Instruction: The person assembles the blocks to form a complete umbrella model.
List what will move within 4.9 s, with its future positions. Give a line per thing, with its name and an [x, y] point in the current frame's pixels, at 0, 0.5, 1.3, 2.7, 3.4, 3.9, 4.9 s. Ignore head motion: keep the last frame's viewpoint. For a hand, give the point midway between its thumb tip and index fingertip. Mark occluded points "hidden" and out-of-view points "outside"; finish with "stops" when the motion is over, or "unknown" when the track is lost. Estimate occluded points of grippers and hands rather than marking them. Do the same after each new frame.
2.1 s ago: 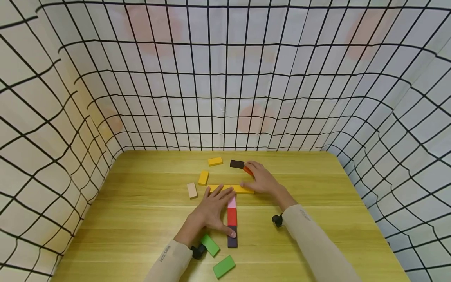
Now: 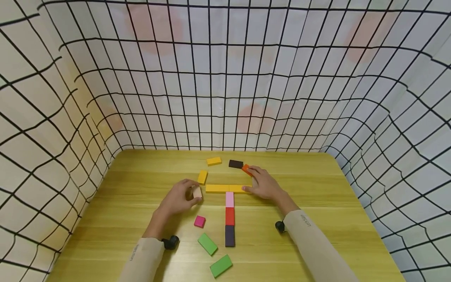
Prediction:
beige wooden block: [197, 193] [200, 188] [202, 183] hidden [203, 182] hidden hidden
yellow block: [202, 177] [205, 173] [206, 169] [206, 169] [206, 169] [208, 169] [212, 168]
left hand: [204, 191] [206, 186] [205, 181] unknown

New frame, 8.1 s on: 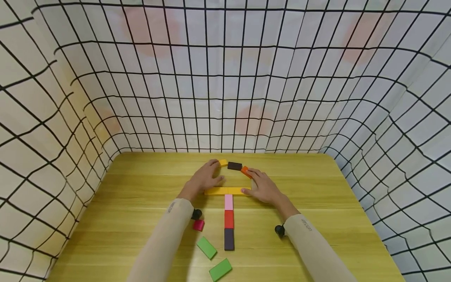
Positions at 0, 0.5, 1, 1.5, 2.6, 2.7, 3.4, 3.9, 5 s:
left hand: [225, 170] [216, 169] [210, 168] [208, 173] [223, 173] [223, 173] [226, 174] [225, 175] [216, 179]

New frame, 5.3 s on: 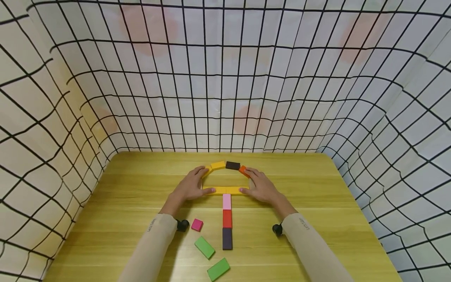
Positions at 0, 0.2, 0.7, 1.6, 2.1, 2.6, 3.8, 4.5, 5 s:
green block: [204, 248] [204, 248] [204, 248] [204, 248] [204, 248] [204, 248] [208, 252] [198, 240] [195, 241]
left hand: [215, 178] [215, 178] [214, 177] [211, 180] [206, 197] [214, 217] [225, 254] [213, 257] [226, 269]
right hand: [245, 179] [245, 179] [245, 179] [249, 183] [241, 208] [231, 221] stops

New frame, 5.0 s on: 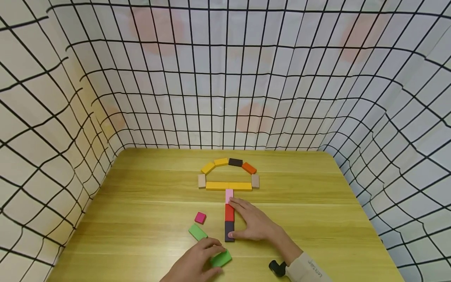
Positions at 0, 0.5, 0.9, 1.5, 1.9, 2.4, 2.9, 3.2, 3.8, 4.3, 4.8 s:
green block: [221, 259] [220, 252] stops
left hand: [228, 259] [226, 251] [227, 249] [227, 248] [227, 248] [228, 248] [212, 233] [203, 232] [204, 232] [204, 236] [207, 239]

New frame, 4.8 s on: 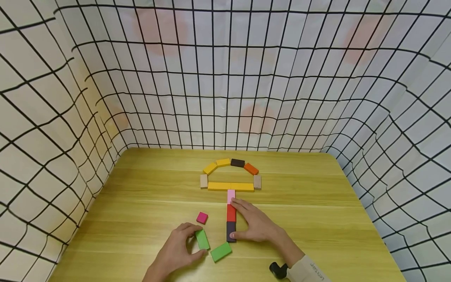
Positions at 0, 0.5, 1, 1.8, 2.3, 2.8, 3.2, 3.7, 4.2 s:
left hand: [208, 239] [209, 240] [210, 241] [210, 242] [203, 224] [203, 216] [205, 217] [203, 223] [203, 225]

